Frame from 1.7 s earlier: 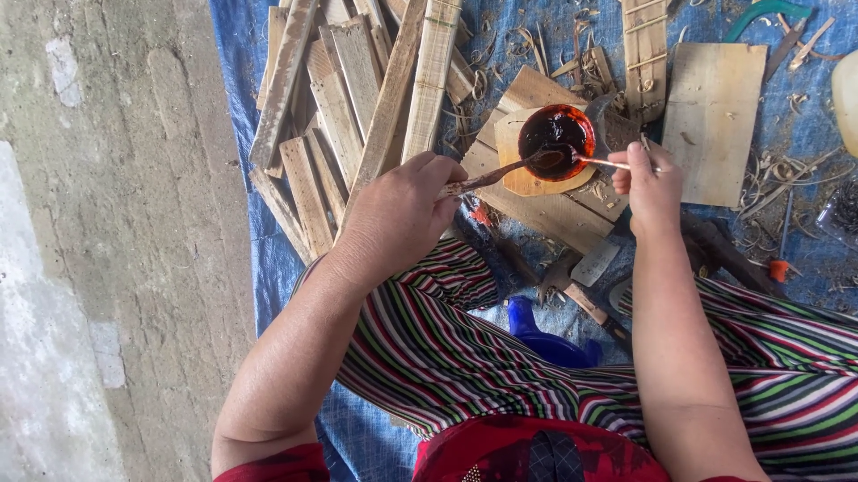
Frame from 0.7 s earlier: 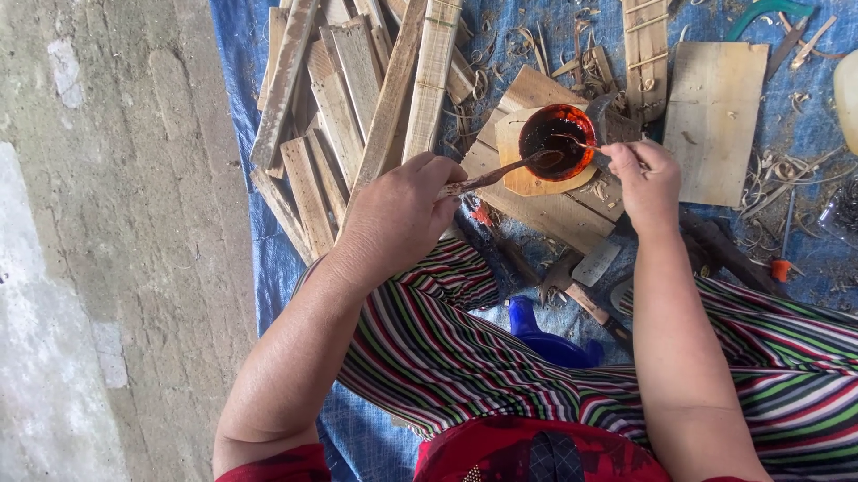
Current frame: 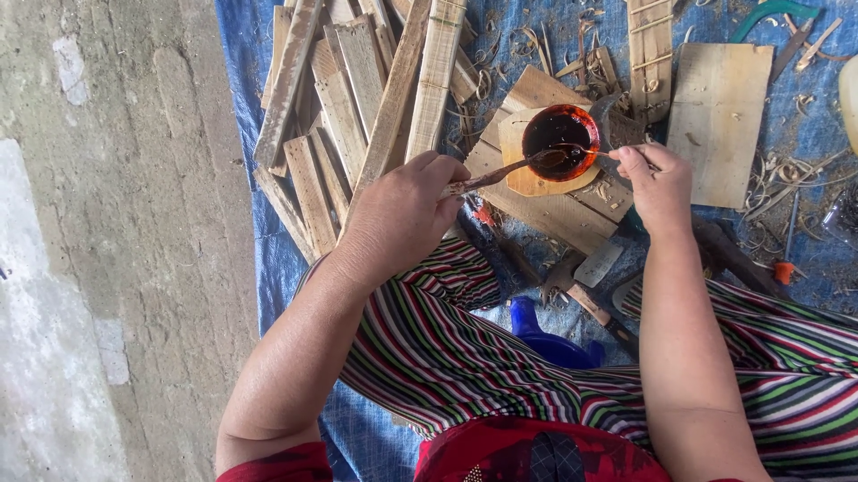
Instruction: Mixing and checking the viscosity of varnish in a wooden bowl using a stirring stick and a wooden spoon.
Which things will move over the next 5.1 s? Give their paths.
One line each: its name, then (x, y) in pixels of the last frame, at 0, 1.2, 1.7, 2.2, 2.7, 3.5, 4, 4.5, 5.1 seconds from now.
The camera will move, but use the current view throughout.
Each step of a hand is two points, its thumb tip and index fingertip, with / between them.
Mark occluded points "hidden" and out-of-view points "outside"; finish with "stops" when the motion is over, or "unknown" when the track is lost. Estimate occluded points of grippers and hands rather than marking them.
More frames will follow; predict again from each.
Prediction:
thin stirring stick: (610, 155) (623, 143) (612, 163) (626, 149) (610, 149) (609, 143) (610, 165) (633, 146) (611, 159)
right hand: (622, 147)/(616, 152) (643, 134)/(628, 139) (637, 147)/(618, 155) (652, 133)/(632, 141) (625, 141)/(615, 148) (621, 142)/(614, 142) (636, 148)/(617, 157) (660, 130)/(641, 139) (628, 144)/(616, 152)

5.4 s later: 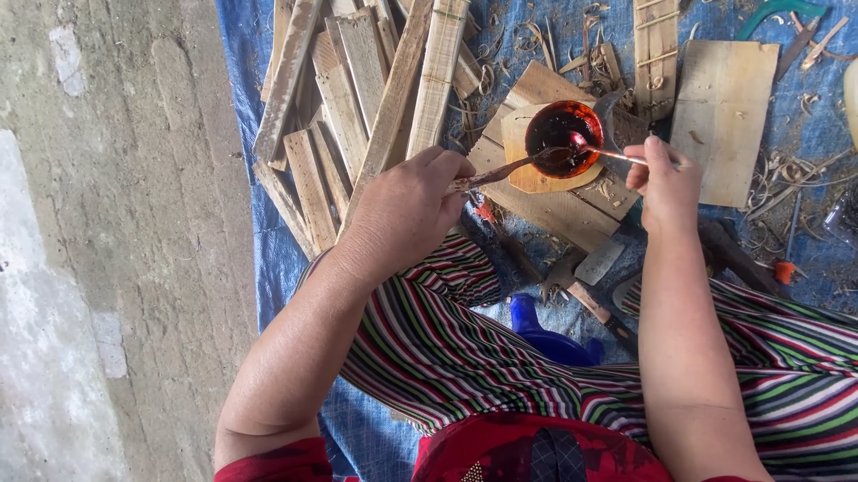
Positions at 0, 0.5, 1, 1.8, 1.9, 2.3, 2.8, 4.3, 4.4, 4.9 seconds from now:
thin stirring stick: (621, 157) (618, 144) (617, 158) (610, 142) (609, 142) (608, 150) (610, 157) (626, 149) (630, 144) (618, 148)
right hand: (650, 139)/(627, 148) (640, 139)/(628, 141) (648, 139)/(622, 151) (613, 145)/(609, 136) (612, 147)/(608, 137) (606, 154)/(609, 150) (626, 153)/(620, 150) (642, 146)/(632, 143) (643, 143)/(637, 138) (633, 151)/(624, 143)

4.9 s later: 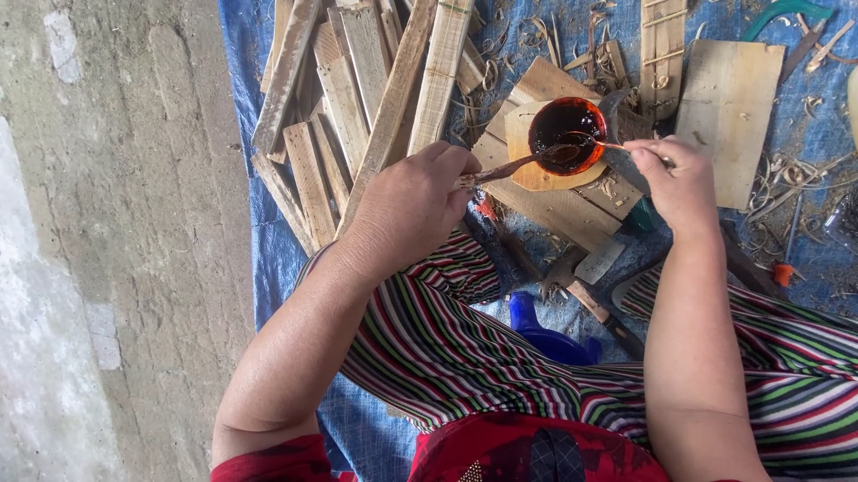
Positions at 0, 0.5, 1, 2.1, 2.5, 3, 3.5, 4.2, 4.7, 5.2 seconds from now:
right hand: (637, 151)/(628, 142) (637, 146)/(627, 138) (647, 139)/(635, 140) (652, 137)/(641, 137) (624, 150)/(616, 145) (630, 146)/(620, 144) (638, 145)/(629, 141) (660, 138)/(646, 138) (639, 148)/(627, 147) (660, 141)/(640, 146)

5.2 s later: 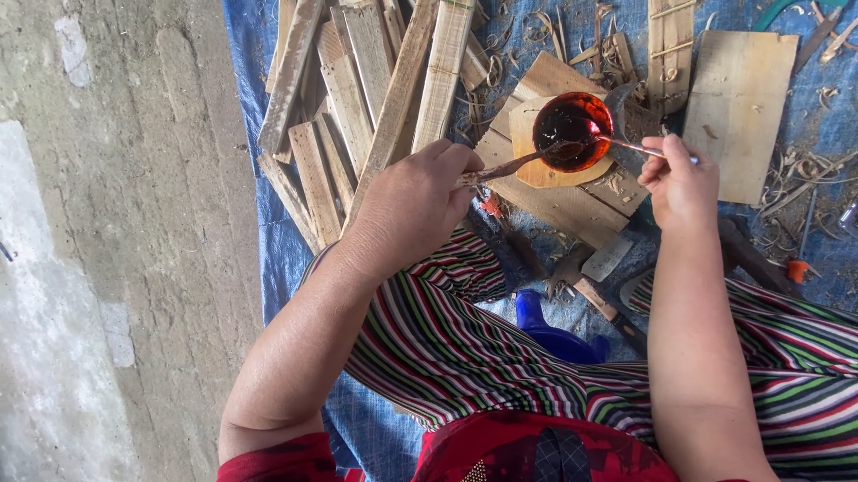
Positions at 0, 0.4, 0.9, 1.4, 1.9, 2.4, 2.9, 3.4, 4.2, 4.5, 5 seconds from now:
thin stirring stick: (638, 147) (631, 137) (620, 152) (618, 137) (627, 153) (632, 131) (629, 139) stops
right hand: (668, 135)/(648, 140) (646, 139)/(637, 133) (634, 148)/(622, 146) (630, 142)/(623, 135) (645, 138)/(630, 145) (646, 135)/(638, 128) (649, 132)/(638, 133) (648, 137)/(632, 143) (646, 139)/(627, 140) (652, 134)/(630, 139) (646, 138)/(627, 137)

